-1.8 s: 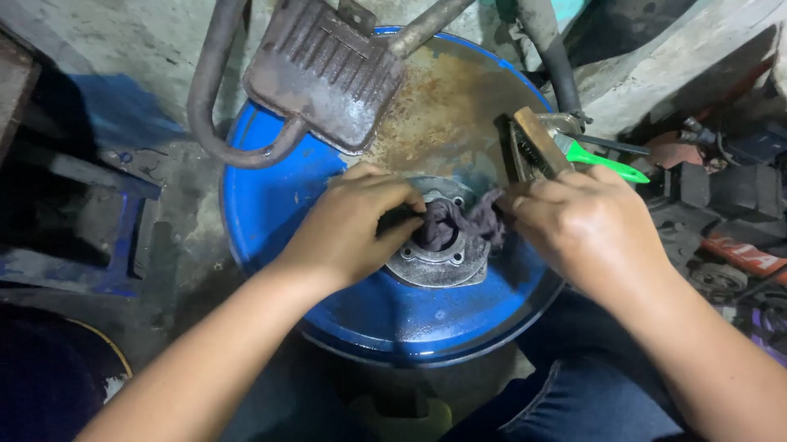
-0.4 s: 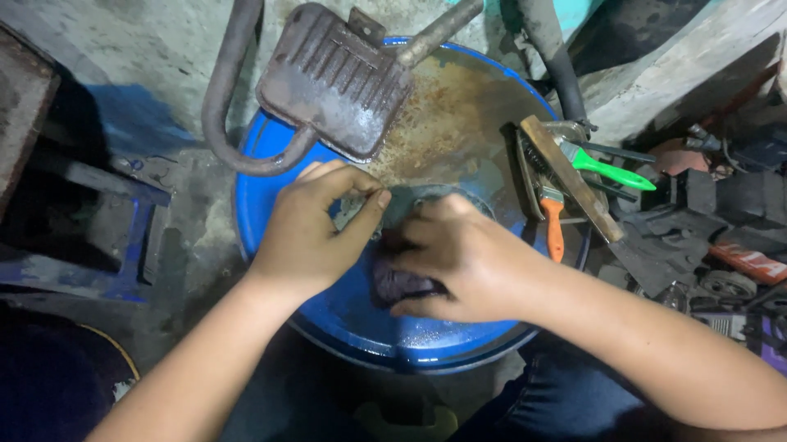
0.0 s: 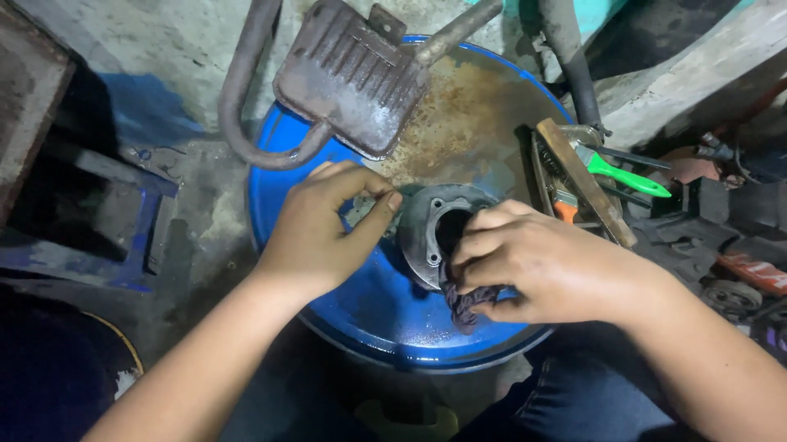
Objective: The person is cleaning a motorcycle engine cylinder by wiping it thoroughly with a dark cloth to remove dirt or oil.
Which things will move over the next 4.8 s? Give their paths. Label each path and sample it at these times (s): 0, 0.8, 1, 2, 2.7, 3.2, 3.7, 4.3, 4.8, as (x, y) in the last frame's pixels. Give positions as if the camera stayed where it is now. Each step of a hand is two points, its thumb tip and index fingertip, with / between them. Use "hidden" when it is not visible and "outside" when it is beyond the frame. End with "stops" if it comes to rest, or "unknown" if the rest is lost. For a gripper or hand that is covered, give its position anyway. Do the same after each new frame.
dark purple cloth: (467, 301) (464, 213) (436, 205) (479, 219) (458, 204) (423, 221) (437, 281) (461, 210) (450, 288)
left hand: (395, 199)/(392, 204) (401, 200)/(395, 209) (399, 201)/(395, 207) (406, 202)/(402, 210) (412, 206)/(412, 212) (410, 199)/(423, 179) (400, 205)/(424, 188) (399, 205)/(420, 187) (399, 202)/(417, 186)
right hand: (470, 317)/(470, 294) (471, 193)/(480, 156) (436, 204)/(437, 191) (512, 237)/(510, 229) (463, 200)/(457, 187) (431, 252)/(424, 247) (443, 317)/(417, 269) (454, 189)/(469, 180) (429, 306)/(415, 292)

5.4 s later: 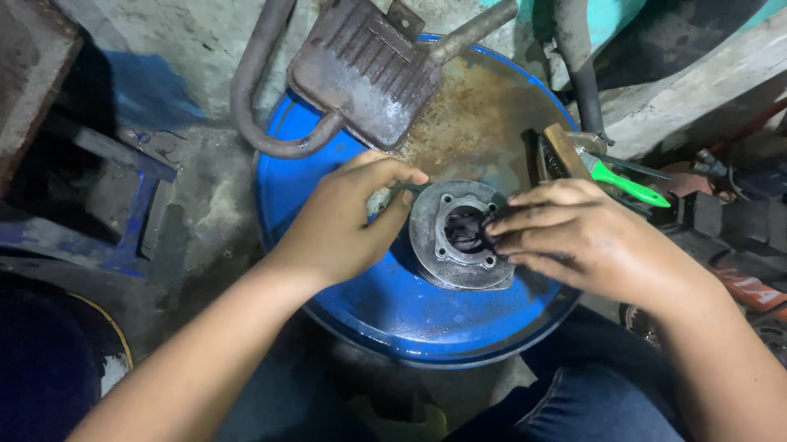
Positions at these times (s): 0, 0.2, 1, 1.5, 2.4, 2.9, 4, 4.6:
dark purple cloth: (477, 231) (479, 219) (440, 270) (454, 246) (459, 204) (484, 251) (414, 245) (449, 189)
left hand: (403, 197)/(426, 181) (404, 196)/(427, 181) (403, 194)/(421, 183) (416, 199)/(430, 184) (423, 200)/(438, 187) (402, 199)/(419, 185) stops
right hand: (513, 275)/(495, 257) (503, 224)/(490, 203) (430, 298)/(402, 256) (470, 229)/(458, 210) (458, 204)/(469, 185) (497, 262)/(498, 228) (428, 271)/(430, 252) (460, 202)/(474, 189)

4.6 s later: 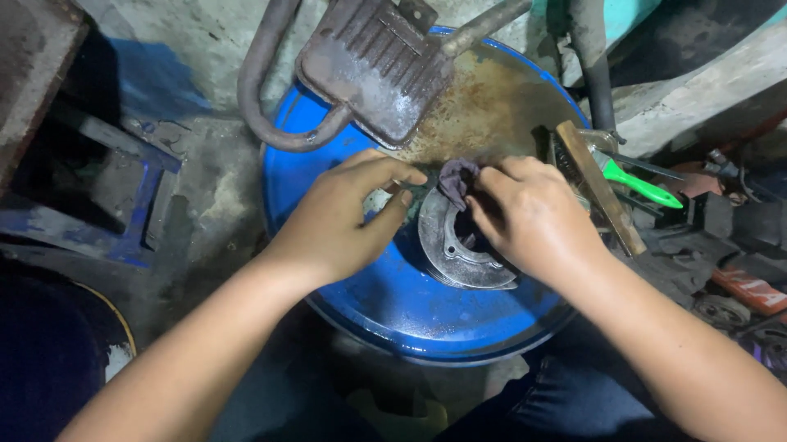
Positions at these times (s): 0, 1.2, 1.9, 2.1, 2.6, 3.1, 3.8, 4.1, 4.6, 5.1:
dark purple cloth: (459, 187) (461, 275) (485, 208) (479, 199) (440, 216) (451, 234) (429, 257) (468, 196) (464, 205) (470, 239)
right hand: (469, 200)/(484, 187) (459, 304)/(453, 293) (515, 216)/(506, 205) (499, 196)/(490, 182) (460, 253)/(443, 257) (454, 270)/(449, 191) (438, 271)/(433, 244) (469, 196)/(490, 188) (461, 222)/(454, 173) (487, 288)/(471, 237)

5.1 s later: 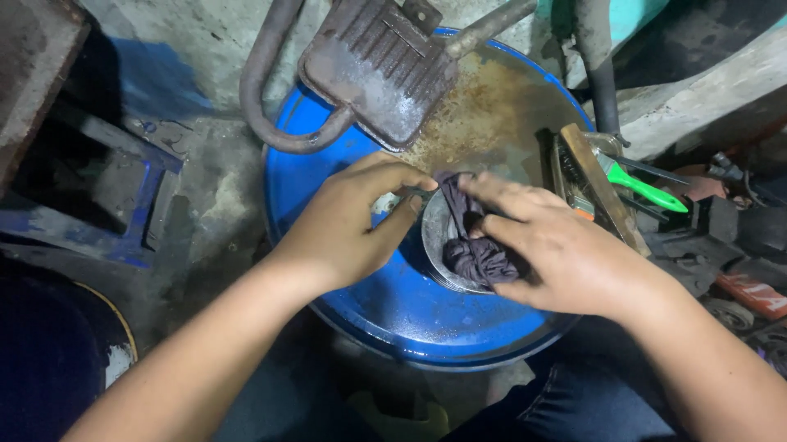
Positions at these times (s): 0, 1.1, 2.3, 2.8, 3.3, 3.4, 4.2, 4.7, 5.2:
dark purple cloth: (473, 243) (439, 229) (470, 192) (434, 283) (493, 251) (492, 236) (505, 223) (468, 213) (457, 217)
right hand: (490, 293)/(475, 241) (433, 263)/(445, 243) (474, 199)/(468, 181) (440, 310)/(432, 295) (499, 303)/(521, 295) (509, 285)/(520, 279) (529, 269)/(517, 212) (463, 250)/(458, 216) (453, 244)/(462, 197)

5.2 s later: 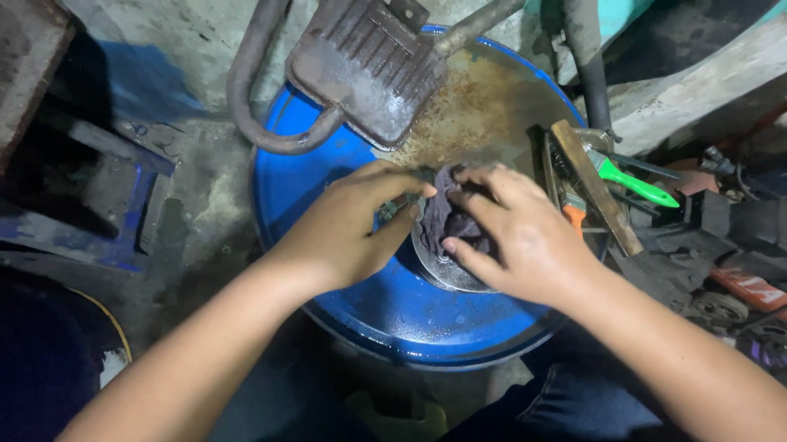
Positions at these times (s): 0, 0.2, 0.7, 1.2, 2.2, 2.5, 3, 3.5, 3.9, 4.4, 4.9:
dark purple cloth: (448, 215) (436, 239) (447, 224) (432, 224) (432, 240) (473, 237) (496, 219) (470, 204) (459, 216) (471, 213) (416, 253)
left hand: (415, 211)/(434, 191) (414, 211)/(432, 192) (422, 210)/(434, 189) (414, 208)/(432, 189) (419, 206)/(432, 191) (413, 206)/(431, 190) (419, 206)/(436, 189) (426, 209)/(443, 192) (430, 206)/(447, 193) (425, 202)/(441, 189) (412, 198)/(433, 188)
right hand: (444, 243)/(453, 195) (433, 289)/(426, 249) (438, 245)/(445, 220) (435, 245)/(432, 243) (445, 292)/(438, 279) (495, 296)/(488, 277) (544, 234)/(537, 214) (461, 240)/(486, 188) (444, 239)/(455, 190) (469, 202)/(489, 186) (413, 276)/(409, 260)

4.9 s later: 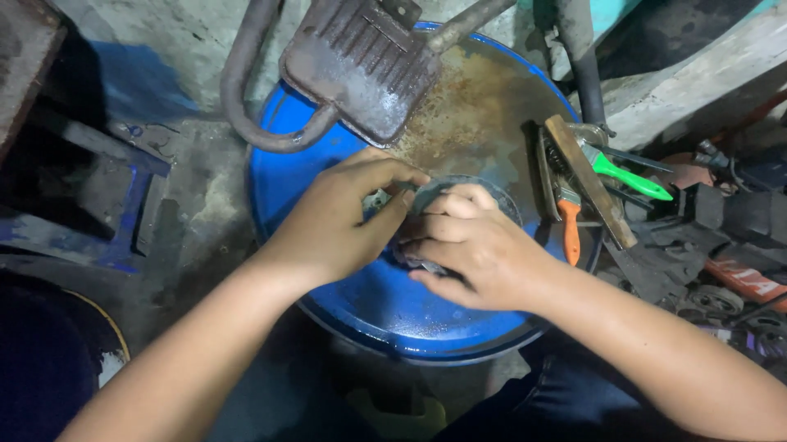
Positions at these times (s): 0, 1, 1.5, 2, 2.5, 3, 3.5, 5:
dark purple cloth: (412, 249) (486, 235) (468, 218) (457, 200) (462, 203) (464, 216) (452, 197) (457, 209)
right hand: (408, 272)/(404, 256) (504, 212)/(507, 204) (479, 213)/(481, 206) (454, 229)/(447, 194) (451, 238)/(464, 181) (445, 252)/(449, 202) (450, 240)/(450, 195) (448, 269)/(443, 226)

